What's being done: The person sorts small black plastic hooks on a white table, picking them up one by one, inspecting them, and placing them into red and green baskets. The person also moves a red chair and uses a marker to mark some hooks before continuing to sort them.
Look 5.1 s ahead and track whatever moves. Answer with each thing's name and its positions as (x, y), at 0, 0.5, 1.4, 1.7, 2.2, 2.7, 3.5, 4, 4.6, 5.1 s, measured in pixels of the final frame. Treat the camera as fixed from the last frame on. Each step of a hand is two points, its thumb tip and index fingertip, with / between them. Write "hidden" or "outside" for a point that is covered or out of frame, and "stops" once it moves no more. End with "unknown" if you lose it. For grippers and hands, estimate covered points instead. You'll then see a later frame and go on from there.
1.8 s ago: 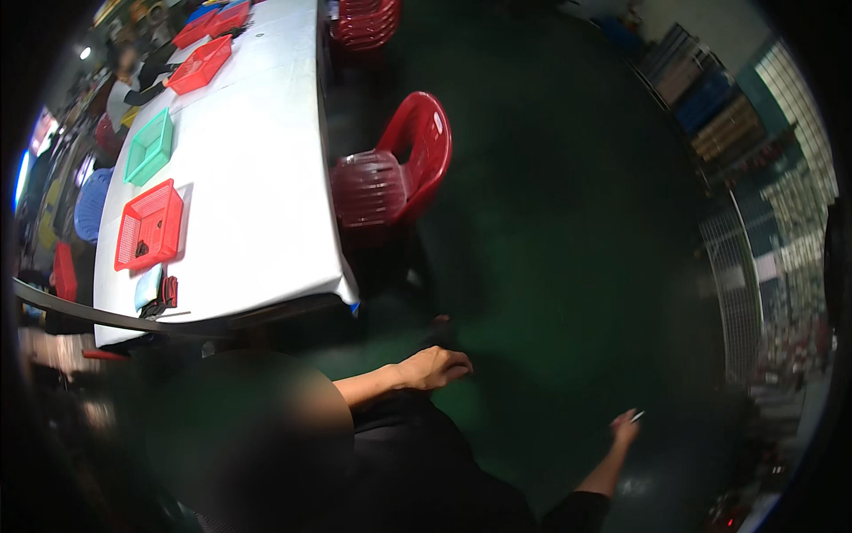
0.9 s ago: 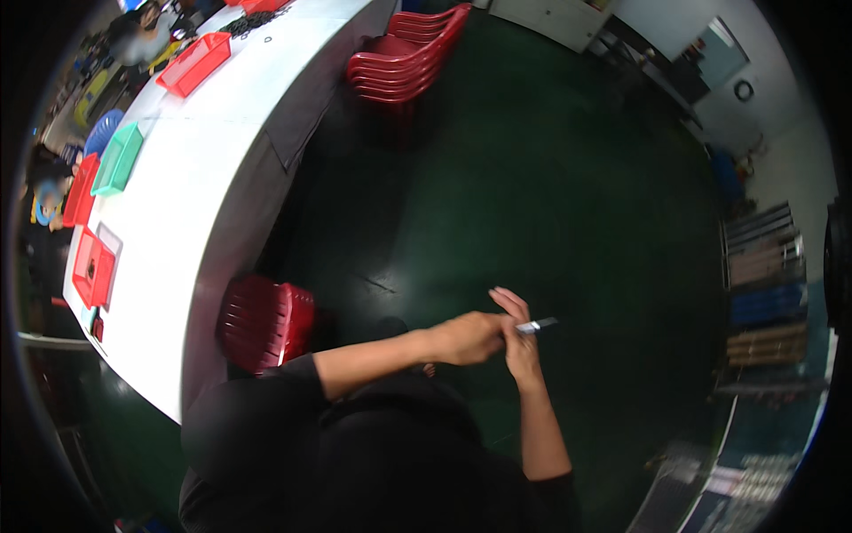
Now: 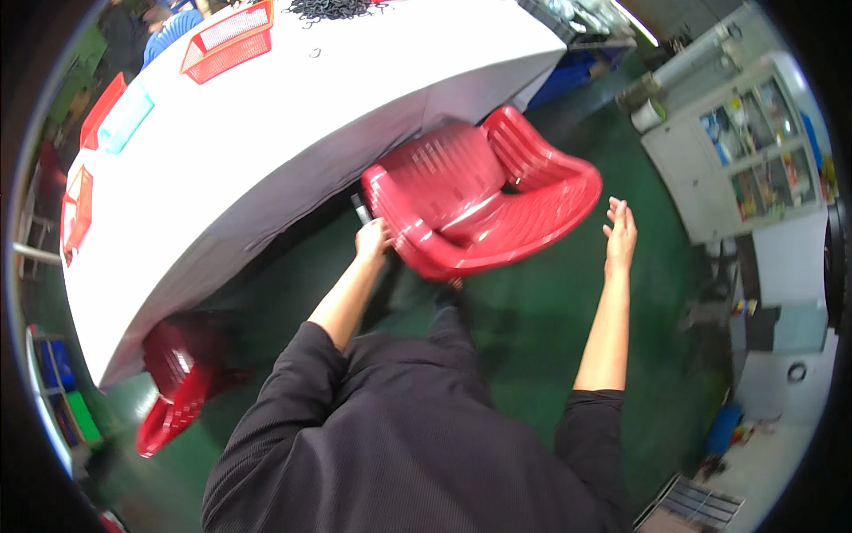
marker pen with black cap: (361, 211) (361, 252) (367, 256) (374, 257) (407, 258) (403, 258) (395, 269) (397, 271) (529, 209) (705, 131)
red plastic armchair: (479, 197) (482, 211) (483, 222) (469, 223) (468, 218) (466, 217) (489, 203) (501, 198) (622, 175) (680, 177)
stack of red plastic armchairs: (433, 253) (473, 226) (492, 224) (480, 219) (419, 240) (413, 238) (435, 261) stops
left hand: (379, 219)/(385, 219) (378, 250)/(385, 250) (381, 252)/(391, 253) (385, 257)/(391, 254) (415, 261)/(398, 259) (412, 260)/(396, 251) (416, 254)/(422, 248) (418, 259)/(424, 254) (570, 277)/(552, 223) (697, 171)/(674, 133)
right hand: (622, 205)/(611, 202) (561, 162)/(554, 174) (559, 172)/(553, 178) (524, 174)/(520, 155) (407, 209)/(403, 228) (408, 219)/(397, 226) (438, 177)/(435, 179) (550, 133)/(544, 147) (663, 103)/(652, 104) (717, 138)/(707, 136)

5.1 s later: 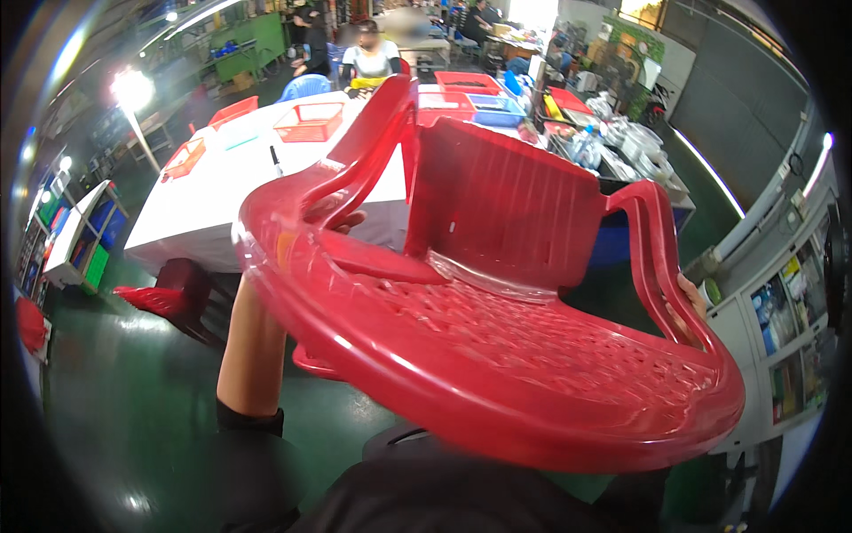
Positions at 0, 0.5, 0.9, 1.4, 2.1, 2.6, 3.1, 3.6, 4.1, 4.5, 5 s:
marker pen with black cap: (276, 161) (520, 222) (480, 274) (478, 294) (496, 296) (385, 404) (262, 364) (228, 446) (208, 238) (265, 200) (281, 190)
red plastic armchair: (486, 293) (599, 289) (567, 302) (552, 295) (549, 305) (541, 286) stops
stack of red plastic armchairs: (326, 357) (326, 357) (326, 357) (326, 357) (326, 357) (383, 338) (386, 334) (395, 346) (385, 341) (369, 304) (365, 224)
left hand: (295, 210)/(330, 189) (536, 233)/(543, 241) (495, 283)/(503, 287) (493, 297)/(494, 301) (503, 307)/(495, 301) (386, 411)/(384, 402) (263, 370)/(267, 365) (233, 454)/(236, 460) (207, 241)/(210, 242) (262, 202)/(266, 203) (279, 192)/(284, 196)
right hand: (682, 269)/(664, 268) (691, 316)/(684, 315) (634, 295)/(628, 296) (601, 276)/(597, 277) (600, 290)/(600, 279) (452, 347)/(441, 338) (376, 356)/(384, 357) (312, 349)/(338, 344) (325, 347)/(344, 340) (313, 324)/(324, 324) (336, 263)/(341, 268)

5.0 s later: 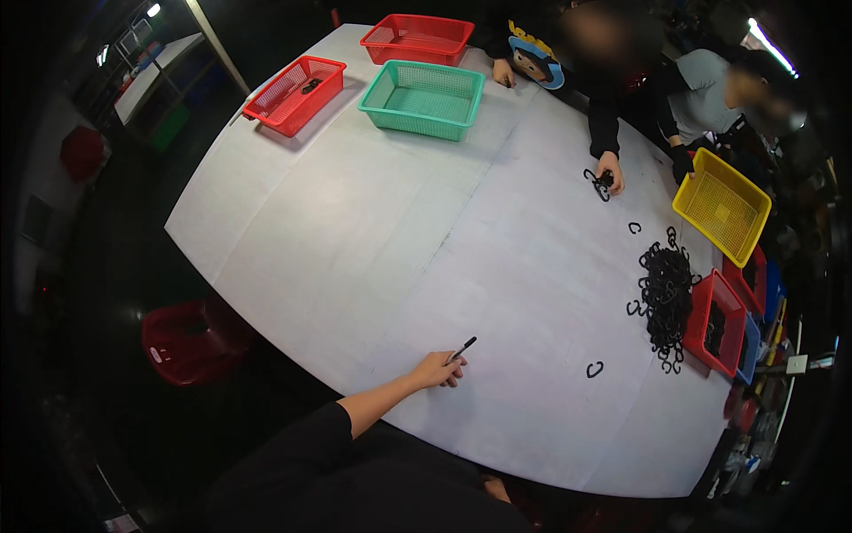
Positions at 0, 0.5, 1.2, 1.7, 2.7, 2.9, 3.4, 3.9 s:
marker pen with black cap: (461, 350) (436, 141) (479, 288) (554, 422) (456, 350) (491, 349) (445, 367) (544, 483)
stack of red plastic armchairs: (539, 509) (518, 520) outside outside (491, 526) stops
green plastic basket: (422, 100) (421, 95) (500, 249) (591, 391) (535, 352) (545, 357) (533, 367) (496, 371)
left hand: (457, 362)/(461, 364) (417, 141)/(420, 141) (460, 281)/(484, 276) (547, 416)/(568, 410) (467, 361)/(441, 355) (497, 362)/(473, 364) (453, 385)/(452, 369) (567, 471)/(576, 459)
right hand: (480, 476)/(481, 471) (480, 481)/(482, 481) (510, 470)/(513, 465) (519, 520)/(528, 515) (572, 495)/(572, 500) (583, 503)/(584, 502) (609, 480)/(611, 473) (616, 427)/(616, 423)

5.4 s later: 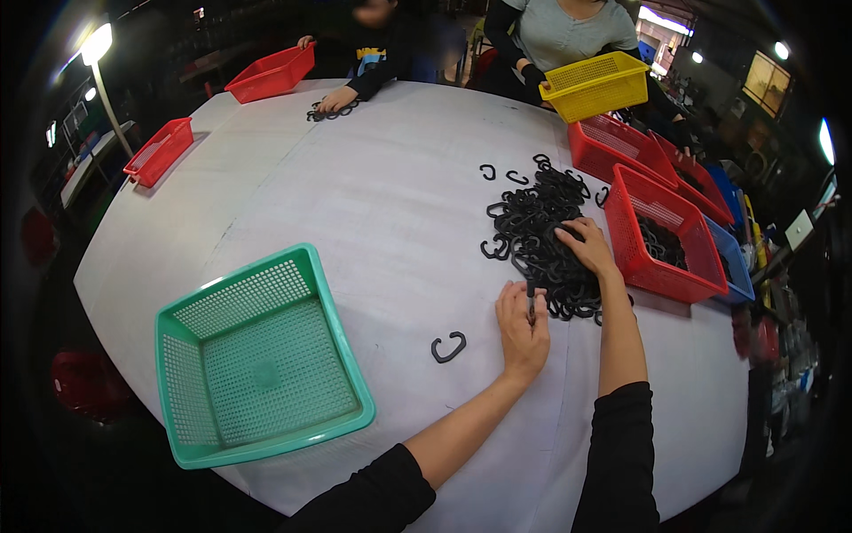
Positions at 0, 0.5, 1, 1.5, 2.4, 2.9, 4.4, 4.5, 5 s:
marker pen with black cap: (531, 300) (476, 271) (480, 274) (484, 274) (473, 263) (462, 262) stops
pile of black plastic hooks: (546, 240) (537, 269) (536, 275) (539, 282) (548, 316) (545, 328) (545, 332) stops
left hand: (540, 300)/(538, 290) (490, 275)/(493, 269) (494, 275)/(498, 272) (496, 277)/(502, 275) (493, 266)/(505, 268) stops
right hand: (558, 234)/(565, 225) (542, 289)/(549, 273) (601, 195)/(605, 161) (556, 225)/(567, 219) (551, 325)/(548, 296) (588, 366)/(581, 346) (571, 308)/(569, 299) (575, 293)/(578, 286) (518, 329)/(519, 296)

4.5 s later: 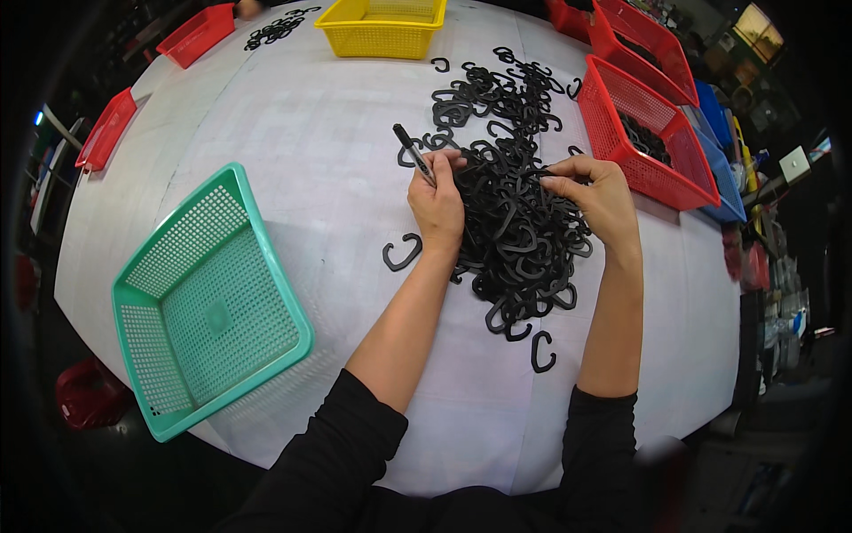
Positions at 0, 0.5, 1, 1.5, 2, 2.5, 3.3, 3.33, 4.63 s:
marker pen with black cap: (414, 153) (413, 153) (412, 152) (411, 152) (411, 151) (416, 152) (412, 268) (410, 271) (444, 284)
pile of black plastic hooks: (513, 227) (512, 229) (511, 231) (510, 232) (510, 231) (512, 232) (519, 275) (518, 271) (516, 294)
left hand: (439, 153)/(458, 155) (439, 154)/(456, 157) (438, 152)/(457, 155) (438, 152)/(457, 156) (438, 152)/(457, 155) (440, 154)/(457, 156) (442, 276)/(462, 280) (441, 279)/(460, 284) (464, 293)/(475, 293)
right hand: (546, 181)/(549, 175) (482, 226)/(480, 188) (536, 207)/(534, 167) (532, 234)/(535, 205) (542, 206)/(546, 188) (537, 199)/(549, 178) (554, 294)/(565, 278) (551, 290)/(566, 279) (547, 308)/(555, 279)

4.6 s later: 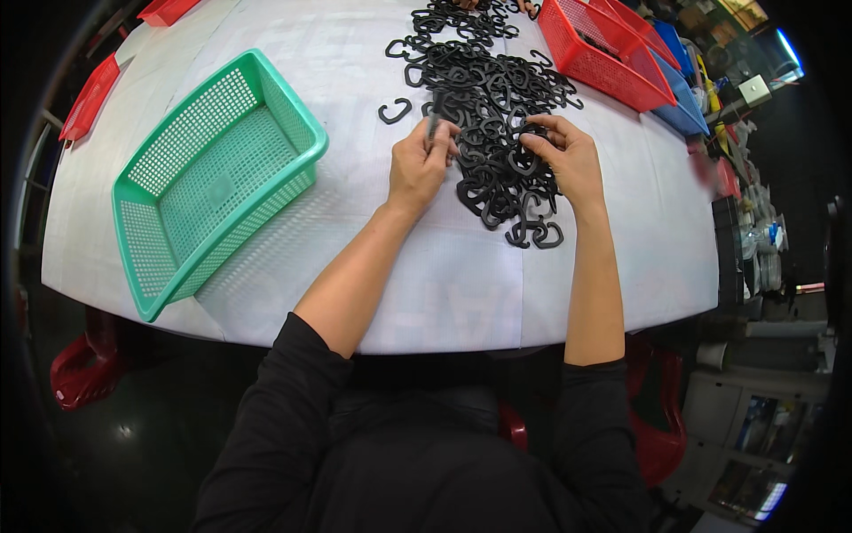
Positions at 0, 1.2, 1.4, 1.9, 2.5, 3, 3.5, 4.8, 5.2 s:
marker pen with black cap: (433, 127) (405, 91) (400, 88) (418, 96) (407, 91) (428, 114) (442, 118) (425, 126) (454, 124)
pile of black plastic hooks: (495, 133) (476, 121) (473, 121) (474, 113) (474, 121) (488, 124) (487, 127) (480, 112) (489, 115)
left hand: (451, 130)/(460, 136) (437, 103)/(442, 110) (431, 100)/(440, 105) (443, 104)/(449, 94) (433, 109)/(437, 114) (429, 131)/(419, 129) (471, 140)/(470, 124) (439, 125)/(430, 133) (467, 136)/(464, 143)
right hand: (523, 144)/(527, 126) (492, 126)/(489, 111) (480, 139)/(484, 103) (488, 112)/(480, 116) (493, 114)/(498, 103) (518, 136)/(522, 135) (492, 108)/(491, 104) (517, 132)/(523, 135) (503, 139)/(502, 146)

